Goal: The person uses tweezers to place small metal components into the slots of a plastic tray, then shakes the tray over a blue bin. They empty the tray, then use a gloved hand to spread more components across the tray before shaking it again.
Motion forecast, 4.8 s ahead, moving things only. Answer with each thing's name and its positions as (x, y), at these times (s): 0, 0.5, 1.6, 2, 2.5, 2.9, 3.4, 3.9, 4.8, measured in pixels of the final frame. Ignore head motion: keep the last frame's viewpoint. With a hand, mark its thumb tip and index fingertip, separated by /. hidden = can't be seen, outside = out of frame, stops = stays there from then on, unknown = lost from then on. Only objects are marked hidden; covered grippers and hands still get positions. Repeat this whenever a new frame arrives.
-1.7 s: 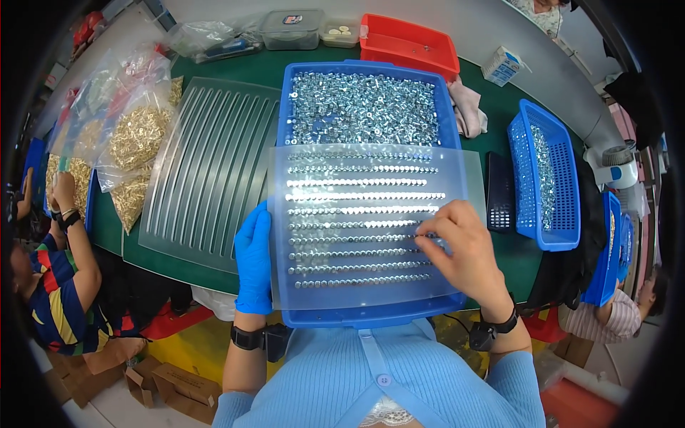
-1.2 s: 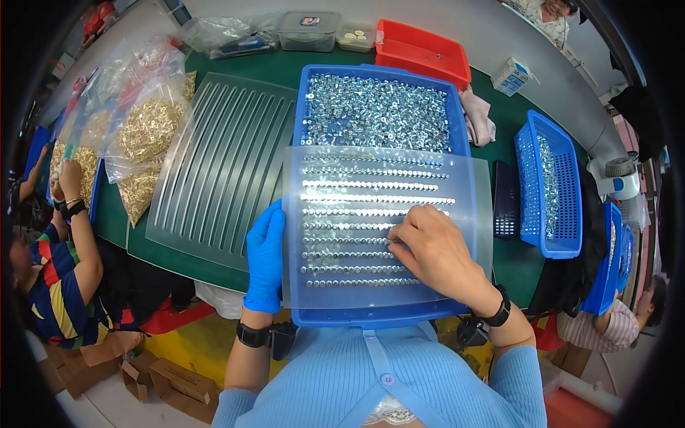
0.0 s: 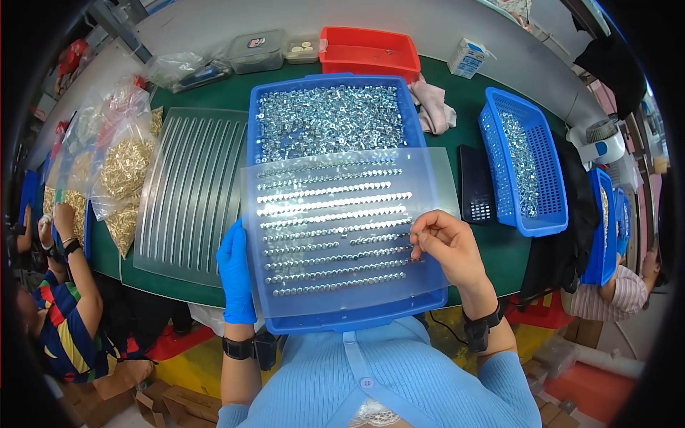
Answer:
left hand: (239, 231)/(247, 218) (239, 231)/(246, 218) (239, 230)/(247, 217) (239, 232)/(246, 218) (240, 231)/(248, 218) (242, 229)/(250, 217) (242, 229)/(250, 217) (244, 229)/(249, 214) (244, 246)/(245, 220)
right hand: (419, 237)/(414, 231) (419, 237)/(416, 237) (424, 231)/(414, 231) (437, 221)/(432, 215) (417, 225)/(410, 214) (374, 245)/(356, 236) (400, 230)/(386, 218) (464, 214)/(464, 199) (456, 233)/(456, 218)

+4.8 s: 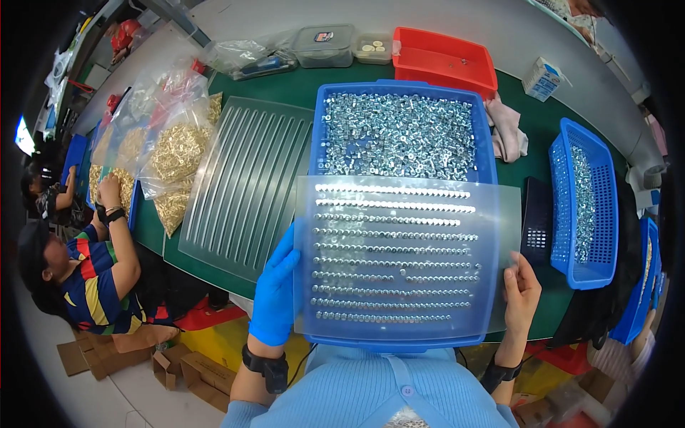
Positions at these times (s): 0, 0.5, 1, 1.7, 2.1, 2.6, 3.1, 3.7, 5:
flat frosted plastic sheet: (405, 259) (477, 284) (557, 287) (595, 269) (607, 278) (611, 277) (598, 214) (612, 232) (612, 232)
left hand: (295, 254)/(299, 225) (287, 227)/(302, 190) (449, 152)/(462, 140) (415, 155)/(438, 159) (390, 161)/(415, 163) (348, 168)/(375, 167) (237, 256)/(260, 242) (208, 273)/(215, 258) (266, 285)/(287, 270)
right hand: (507, 271)/(510, 254) (529, 302)/(523, 270) (568, 327)/(568, 295) (582, 328)/(586, 304) (597, 328)/(597, 303) (606, 339)/(607, 308) (609, 276)/(601, 263) (513, 296)/(514, 280) (494, 301)/(482, 297)

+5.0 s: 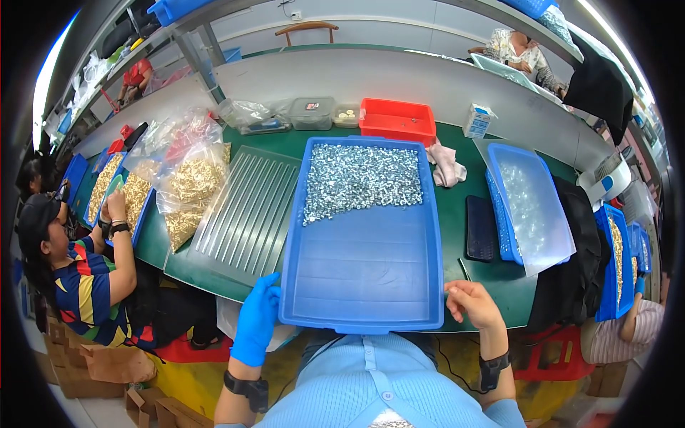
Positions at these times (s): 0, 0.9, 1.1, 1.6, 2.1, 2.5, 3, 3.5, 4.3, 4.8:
clear slotted plastic tray: (247, 211) (224, 211) (185, 190) (416, 249) (528, 207) (498, 257) (473, 249) (438, 224) (413, 221) (414, 215)
left hand: (262, 281)/(278, 276) (194, 259)/(200, 248) (152, 271)/(158, 255) (312, 197)/(331, 190) (419, 216)/(422, 198) (414, 198)/(417, 191) (377, 185)/(377, 181) (343, 201)/(324, 182) (351, 177)/(340, 160) (352, 182)/(344, 169)
right hand: (452, 288)/(442, 290) (441, 277)/(432, 276) (441, 270)/(431, 268) (534, 278)/(505, 249) (584, 287)/(580, 262) (585, 294)/(574, 268) (561, 240)/(538, 229) (518, 215)/(500, 209) (487, 213)/(473, 209) (487, 205)/(471, 200)

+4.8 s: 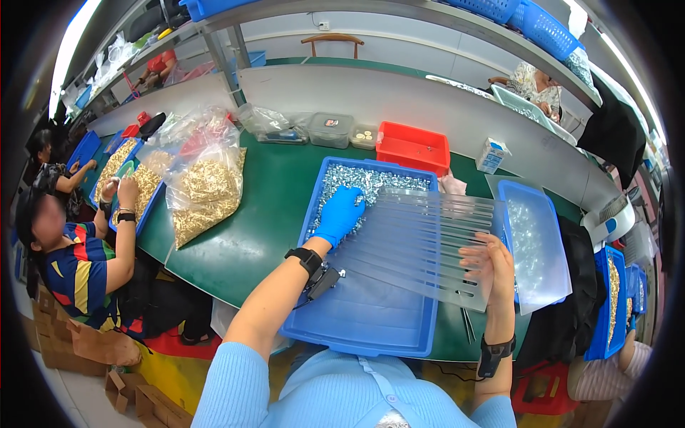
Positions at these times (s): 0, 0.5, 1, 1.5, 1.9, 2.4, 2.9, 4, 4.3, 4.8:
clear slotted plastic tray: (420, 244) (433, 263) (436, 265) (435, 266) (436, 267) (432, 265) (435, 268) (427, 264) (434, 264) (431, 254)
handful of small silver components: (351, 199) (351, 215) (382, 220) (408, 231) (401, 236) hidden hidden hidden hidden hidden
left hand: (363, 204)/(356, 190) (366, 214)/(364, 210) (398, 216)/(397, 217) (401, 208)/(408, 212) (386, 203)/(402, 209) (361, 213)/(365, 204) (400, 249)/(402, 224) (319, 265)/(323, 254) (340, 280)/(341, 265) (342, 277)/(342, 267)
right hand: (491, 242)/(476, 236) (509, 268)/(495, 260) (509, 270)/(495, 261) (505, 272)/(493, 262) (506, 272)/(493, 262) (507, 271)/(493, 262) (506, 272)/(492, 262) (510, 269)/(495, 260) stops

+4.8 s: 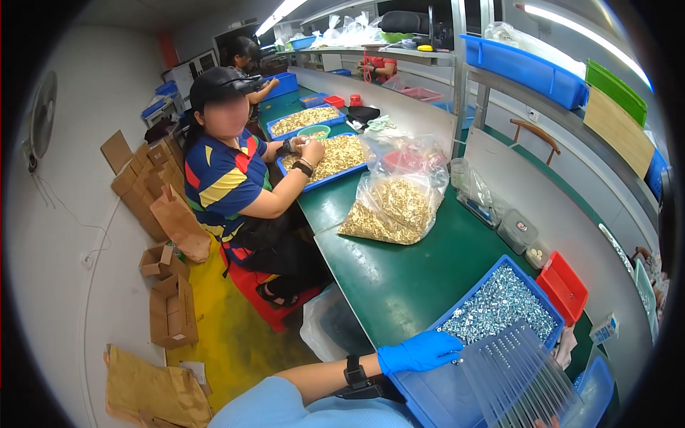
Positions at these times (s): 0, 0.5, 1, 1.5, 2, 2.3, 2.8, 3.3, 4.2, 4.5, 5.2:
clear slotted plastic tray: (518, 380) (521, 381) (523, 385) (525, 385) (524, 387) (521, 384) (523, 399) (517, 419) (516, 406) (515, 402) (515, 392)
left hand: (456, 355)/(460, 347) (457, 358)/(461, 349) (481, 349)/(497, 330) (531, 390)/(569, 345) (500, 379)/(518, 355) (439, 353)/(441, 333) (429, 369)/(425, 340) (456, 350)/(458, 321) (488, 331)/(488, 296) (495, 332)/(500, 298) (491, 308)/(497, 296)
right hand: outside/(551, 416) (562, 427)/(556, 417) (565, 425)/(557, 414) (566, 421)/(560, 409) (564, 423)/(560, 410) (564, 422)/(559, 408) outside/(560, 425) outside outside outside/(553, 426) (549, 425)/(545, 412)

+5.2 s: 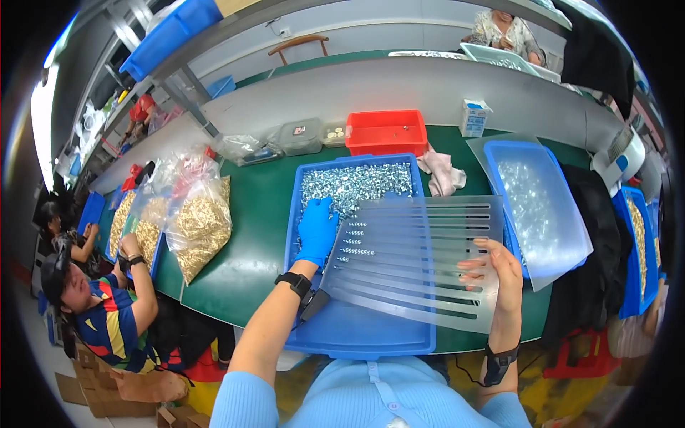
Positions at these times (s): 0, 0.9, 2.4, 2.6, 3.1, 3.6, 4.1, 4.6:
clear slotted plastic tray: (415, 259) (415, 256) (413, 258) (420, 257) (421, 256) (458, 273) (430, 253) (411, 269)
left hand: (335, 214)/(330, 201) (342, 207)/(348, 207) (328, 202)/(351, 208) (356, 215)/(364, 211) (353, 213)/(351, 200) (344, 246)/(316, 218) (351, 210)/(327, 182) (339, 211)/(335, 198)
right hand: (495, 247)/(477, 240) (490, 245)/(471, 239) (490, 243)/(471, 239) (490, 243)/(470, 237) (492, 245)/(471, 238) (542, 263)/(520, 253) (510, 243)/(490, 238) (490, 251)/(471, 247)

